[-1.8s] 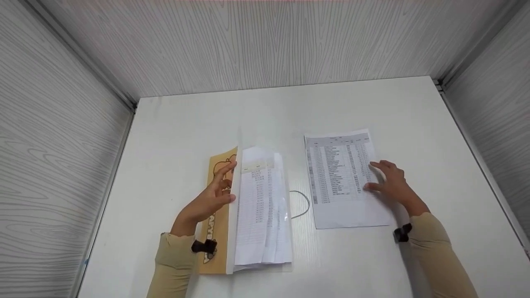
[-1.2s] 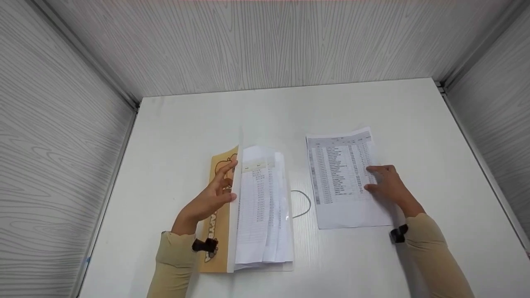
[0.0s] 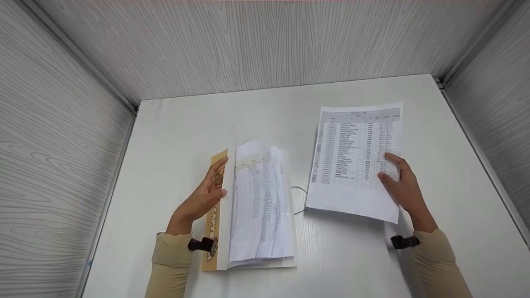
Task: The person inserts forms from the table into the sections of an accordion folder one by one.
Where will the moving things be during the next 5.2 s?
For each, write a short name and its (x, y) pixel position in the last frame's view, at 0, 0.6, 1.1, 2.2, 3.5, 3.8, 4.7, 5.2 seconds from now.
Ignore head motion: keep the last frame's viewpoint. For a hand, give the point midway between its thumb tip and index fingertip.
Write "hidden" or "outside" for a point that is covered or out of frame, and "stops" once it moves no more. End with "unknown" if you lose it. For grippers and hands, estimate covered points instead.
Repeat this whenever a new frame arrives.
white printed form: (356, 161) (355, 162) (340, 168) (336, 180) (326, 212) (323, 208) (321, 213) hidden
yellow cartoon accordion folder: (250, 207) (280, 209) (282, 207) (284, 207) (284, 206) (285, 205) (286, 205) hidden
left hand: (226, 170) (251, 162) (252, 161) (256, 160) (256, 160) (258, 160) (262, 160) unknown
right hand: (379, 158) (374, 161) (359, 167) (352, 175) (333, 200) (333, 196) (329, 191) unknown

